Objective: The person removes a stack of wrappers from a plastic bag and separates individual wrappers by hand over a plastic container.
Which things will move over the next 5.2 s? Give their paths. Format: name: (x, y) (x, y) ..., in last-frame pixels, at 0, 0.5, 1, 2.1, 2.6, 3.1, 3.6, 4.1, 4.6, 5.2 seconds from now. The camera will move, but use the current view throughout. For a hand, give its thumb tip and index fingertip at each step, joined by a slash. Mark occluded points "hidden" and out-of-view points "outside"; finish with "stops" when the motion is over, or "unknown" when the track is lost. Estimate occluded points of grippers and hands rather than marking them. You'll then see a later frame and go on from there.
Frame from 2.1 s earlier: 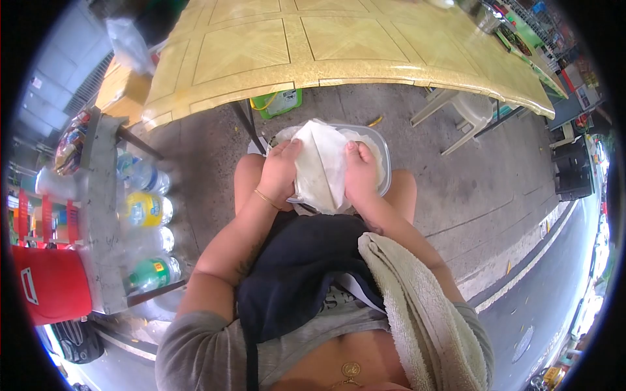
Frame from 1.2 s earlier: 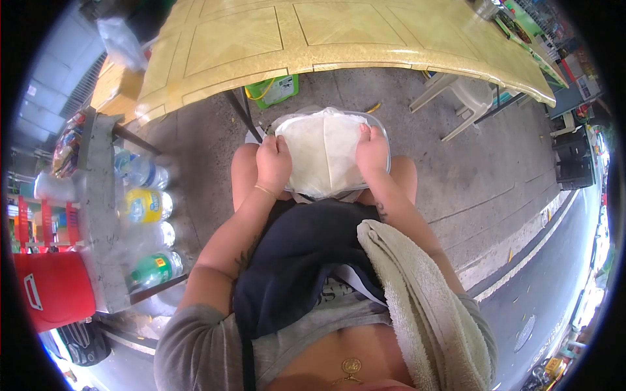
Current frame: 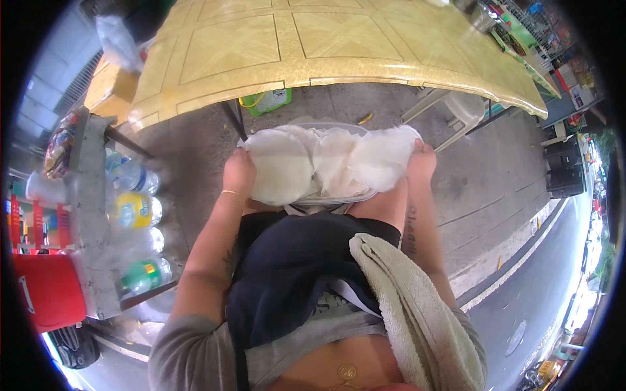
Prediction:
thin stack of round white wrappers: (278, 166) (276, 165) (291, 162) (283, 157) (273, 165) (272, 162) (274, 160) (285, 156) (292, 156) (310, 156)
round white wrapper: (382, 158) (345, 156) hidden hidden hidden hidden hidden hidden hidden hidden
thin translucent white wrapper: hidden hidden hidden hidden (304, 180) (307, 180) (313, 179) (326, 148) (336, 153) (347, 157)
left hand: (249, 156)/(245, 158) (275, 152)/(279, 139) (258, 141)/(278, 135) (245, 137)/(269, 129) (301, 172)/(302, 154) (300, 161)/(300, 161) (301, 159)/(301, 161) (319, 190)/(327, 175) (331, 193)/(337, 187) (339, 188)/(341, 185)
right hand: (415, 139)/(414, 144) (292, 187)/(293, 169) (340, 150)/(338, 149) (318, 181)/(313, 146) (319, 172)/(315, 154) (317, 173)/(315, 156) (321, 160)/(322, 160) (333, 153)/(333, 150) (341, 157)/(344, 156) (348, 168)/(351, 157)

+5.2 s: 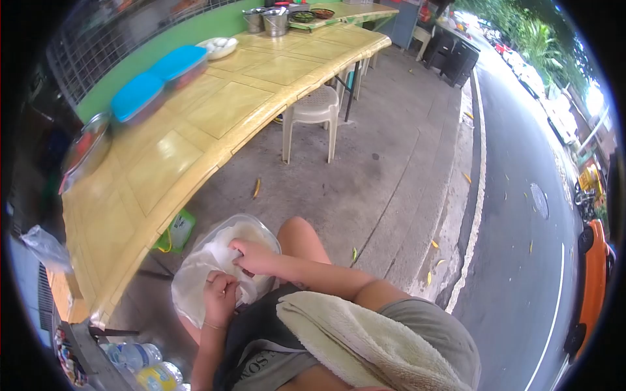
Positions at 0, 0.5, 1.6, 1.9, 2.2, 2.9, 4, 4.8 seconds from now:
thin stack of round white wrappers: (201, 279) (202, 282) (188, 286) (187, 290) (184, 291) (192, 287) stops
thin translucent white wrapper: (225, 257) (220, 256) (232, 273) (234, 271) (222, 267) (217, 259) (227, 264) (225, 260)
left hand: (235, 285)/(231, 283) (241, 288)/(236, 286) (226, 271)/(222, 267) (222, 278)/(221, 276) (202, 271)/(204, 276) (214, 275)/(213, 281) (224, 282)/(220, 284) (224, 284)/(223, 288)
right hand: (235, 262)/(233, 251) (236, 269)/(222, 253) (225, 258)/(232, 262) (226, 259)/(228, 262) (221, 261)/(220, 261) (225, 268)/(222, 263) (234, 287)/(235, 284) (224, 282)/(225, 281)

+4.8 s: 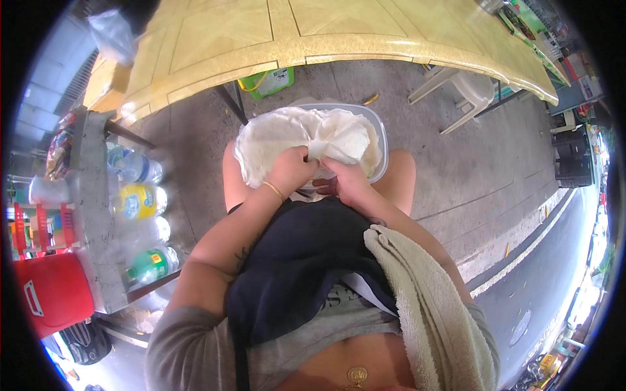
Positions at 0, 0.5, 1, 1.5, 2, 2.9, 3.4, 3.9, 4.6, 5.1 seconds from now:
thin translucent white wrapper: (339, 142) (342, 144) (335, 148) (331, 157) (331, 153) (331, 145) (334, 148) (335, 148) (334, 150) (339, 145)
left hand: (316, 162)/(309, 165) (312, 161)/(304, 162) (316, 156)/(308, 157) (310, 162)/(302, 154) (309, 151)/(305, 144) (311, 146)/(306, 143) (310, 136)/(302, 139) (296, 132)/(287, 129) (324, 150)/(324, 150) (305, 139)/(300, 157)
right hand: (323, 161)/(319, 160) (328, 171)/(326, 164) (329, 175)/(327, 168) (334, 169)/(331, 159) (336, 174)/(334, 164) (341, 149)/(338, 144) (346, 148)/(351, 142) (360, 146)/(362, 143) (326, 168)/(326, 152) (339, 173)/(337, 155)

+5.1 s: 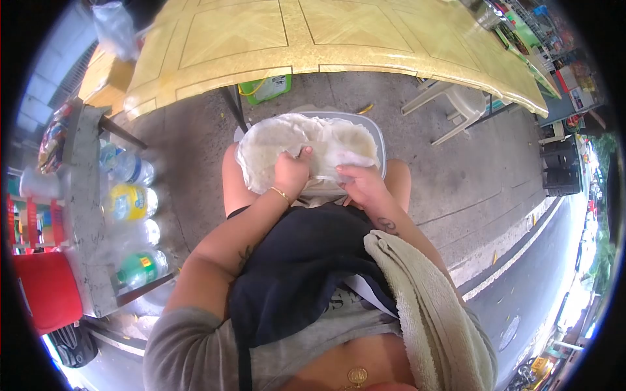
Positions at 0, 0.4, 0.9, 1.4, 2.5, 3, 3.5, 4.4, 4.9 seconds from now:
thin stack of round white wrappers: (276, 149) (273, 147) (274, 148) (277, 146) (279, 150) (279, 149) (288, 156) (350, 143) hidden
thin translucent white wrapper: (340, 153) (338, 154) (337, 162) (339, 158) (342, 158) (351, 157) (340, 141) (355, 142) (355, 142)
stack of smooth round white wrappers: hidden hidden hidden hidden hidden hidden hidden (309, 163) (310, 140)
left hand: (311, 146)/(304, 164) (300, 141)/(297, 151) (307, 144)/(303, 151) (298, 150)/(293, 148) (286, 156)/(285, 146) (319, 153)/(315, 140) (268, 134)/(262, 121) (298, 146)/(298, 152) (267, 128)/(266, 129)
right hand: (340, 180)/(337, 163) (351, 182)/(348, 164) (353, 168)/(351, 158) (372, 143)/(368, 129) (387, 152)/(381, 137) (363, 147)/(356, 137) (368, 139)/(373, 117) (308, 155)/(310, 142) (353, 142)/(345, 133)

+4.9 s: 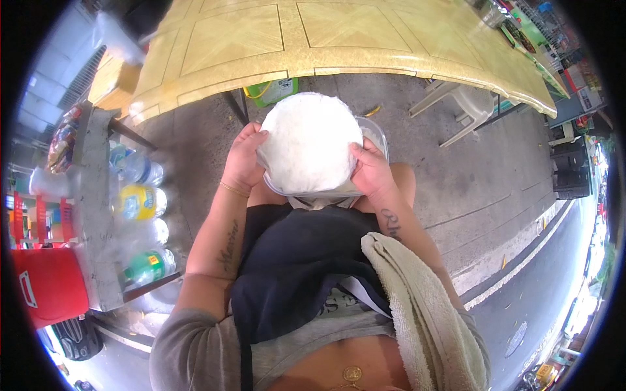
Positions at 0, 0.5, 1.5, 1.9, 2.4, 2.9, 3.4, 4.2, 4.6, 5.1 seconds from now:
stack of smooth round white wrappers: (309, 143) (309, 147) (346, 130) (318, 140) (319, 143) (319, 145) (319, 148) (317, 150) (315, 149) (321, 151)
left hand: (266, 132)/(265, 133) (272, 126)/(272, 128) (296, 137)/(288, 129) (326, 160)/(317, 153) (322, 154)/(317, 152) (318, 149)/(319, 154) (321, 160)/(315, 155) (315, 150)/(310, 155) (311, 151)/(305, 152) (313, 147)/(305, 150)
right hand: (352, 145)/(345, 136) (344, 147)/(343, 139) (375, 132)/(376, 130) (339, 147)/(332, 149) (327, 157)/(325, 151) (326, 159)/(325, 153) (331, 152)/(326, 153) (328, 157)/(324, 157) (328, 152)/(326, 153) (326, 151)/(328, 158)

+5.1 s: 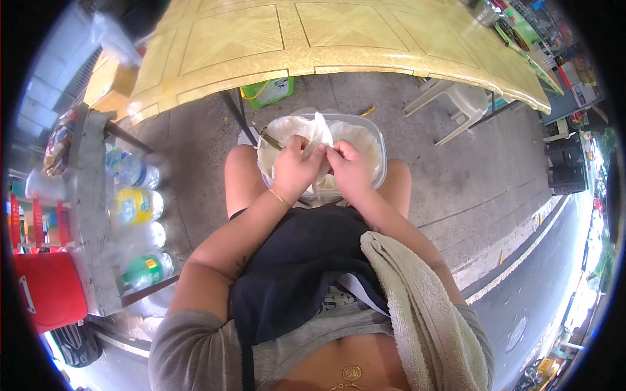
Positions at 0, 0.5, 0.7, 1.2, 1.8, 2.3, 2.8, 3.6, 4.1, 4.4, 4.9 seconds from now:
left hand: (313, 146)/(305, 148) (310, 141)/(300, 144) (305, 140)/(298, 148) (316, 149)/(309, 148) (317, 142)/(304, 142) (311, 145)/(303, 144) (303, 142)/(301, 139) (314, 131)/(304, 138) (319, 137)/(310, 139) (320, 142)/(312, 144) (321, 134)/(308, 135)
right hand: (326, 149)/(328, 156) (324, 154)/(326, 160) (328, 158)/(327, 160) (328, 140)/(331, 143) (325, 153)/(328, 154) (334, 156)/(338, 155) (331, 132)/(327, 129) (334, 135)/(332, 147) (341, 134)/(338, 132) (340, 140)/(339, 133) (335, 141)/(330, 131)

